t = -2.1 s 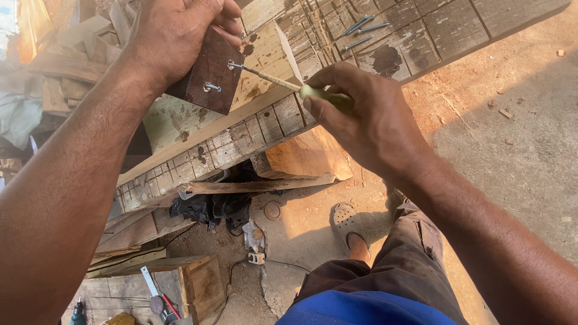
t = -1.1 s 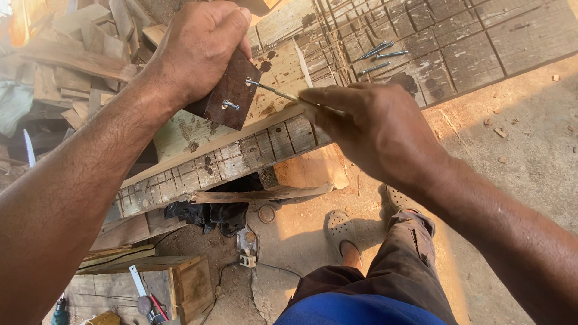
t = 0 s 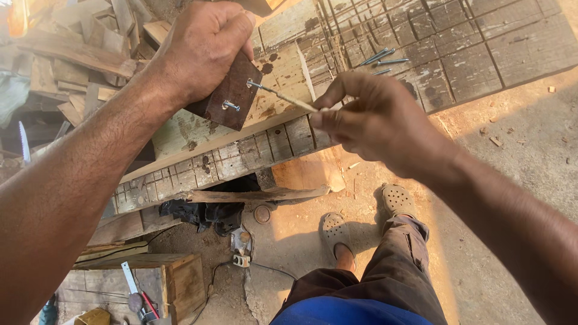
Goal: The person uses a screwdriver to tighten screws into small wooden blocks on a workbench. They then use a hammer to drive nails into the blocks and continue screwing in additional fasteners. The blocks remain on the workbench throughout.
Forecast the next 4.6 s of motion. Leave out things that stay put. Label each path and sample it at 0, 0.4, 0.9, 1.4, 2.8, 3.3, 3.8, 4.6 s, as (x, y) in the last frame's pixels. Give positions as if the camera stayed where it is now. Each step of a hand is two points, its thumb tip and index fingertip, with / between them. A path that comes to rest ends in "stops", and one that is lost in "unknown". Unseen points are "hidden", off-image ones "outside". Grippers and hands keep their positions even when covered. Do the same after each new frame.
right hand: (324, 119)/(318, 120) (320, 109)/(314, 105) (327, 113)/(324, 116) (327, 118)/(317, 110) (323, 119)/(321, 120) (323, 111)/(318, 108) (322, 110)/(320, 121) (321, 107)/(314, 101)

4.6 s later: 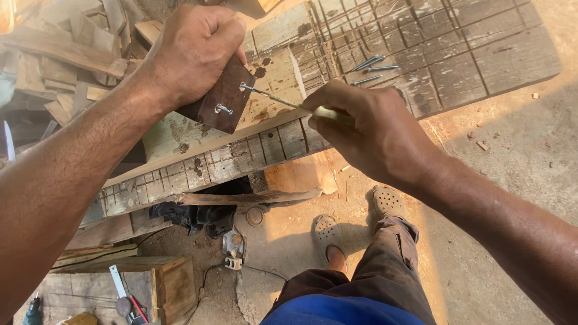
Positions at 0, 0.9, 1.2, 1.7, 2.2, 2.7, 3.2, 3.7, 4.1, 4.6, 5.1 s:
green-handled screwdriver: (307, 108) (307, 112) (302, 109) (306, 112) (300, 109) (307, 113) (301, 106) (295, 108) (307, 110) (193, 51) (171, 38)
dark wooden block with two screws: (219, 97) (221, 97) (222, 98) (220, 98) (220, 98) (220, 98) (221, 98) (220, 96) (216, 93) (185, 98) (182, 113)
left hand: (237, 25)/(236, 63) (239, 26)/(237, 63) (235, 25)/(232, 60) (236, 27)/(234, 63) (238, 26)/(236, 64) (239, 26)/(233, 62) (238, 25)/(234, 60) (238, 24)/(230, 59) (224, 16)/(225, 51) (153, 35)/(171, 57) (160, 86)/(164, 79)
right hand: (313, 114)/(306, 107) (317, 123)/(314, 113) (315, 122)/(313, 123) (313, 124)/(314, 111) (312, 120)/(309, 113) (313, 127)/(321, 122) (311, 113)/(311, 110) (311, 116)/(314, 129) (315, 120)/(320, 117) (205, 29)/(192, 9) (183, 32)/(177, 19)

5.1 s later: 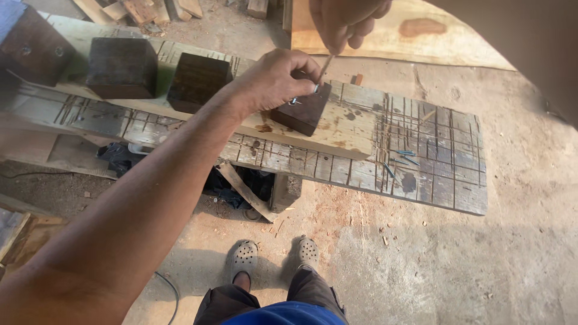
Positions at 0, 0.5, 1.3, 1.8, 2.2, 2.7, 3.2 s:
right hand: (344, 68)/(339, 56) (341, 53)/(351, 47) (342, 42)/(346, 34) (342, 46)/(350, 39) (345, 54)/(350, 45) (357, 55)/(361, 50) (343, 54)/(352, 52)

